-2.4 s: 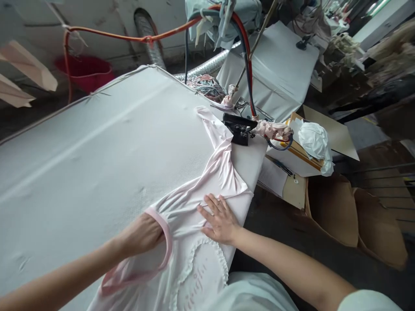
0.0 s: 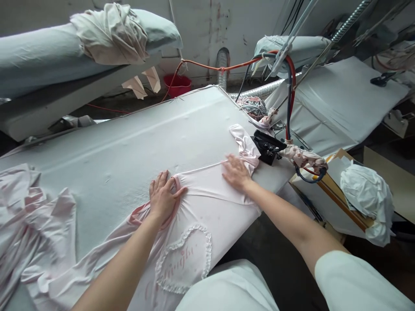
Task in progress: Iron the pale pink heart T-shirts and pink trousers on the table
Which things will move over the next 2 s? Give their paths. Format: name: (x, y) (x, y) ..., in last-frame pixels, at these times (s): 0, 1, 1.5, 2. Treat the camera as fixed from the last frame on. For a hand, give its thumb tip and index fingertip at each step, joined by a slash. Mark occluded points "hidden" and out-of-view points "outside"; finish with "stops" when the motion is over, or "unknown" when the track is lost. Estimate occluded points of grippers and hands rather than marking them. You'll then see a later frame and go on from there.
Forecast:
pale pink heart T-shirt: (183, 222) (181, 225) (179, 239) (170, 243)
black steam iron: (268, 147) (260, 170) (195, 187) (189, 194)
left hand: (184, 185)/(177, 179) (175, 175)/(174, 178) (118, 240)/(106, 245) (122, 225)/(123, 222)
right hand: (225, 170)/(224, 160) (255, 173)/(260, 172) (168, 183)/(182, 182) (165, 190)/(178, 187)

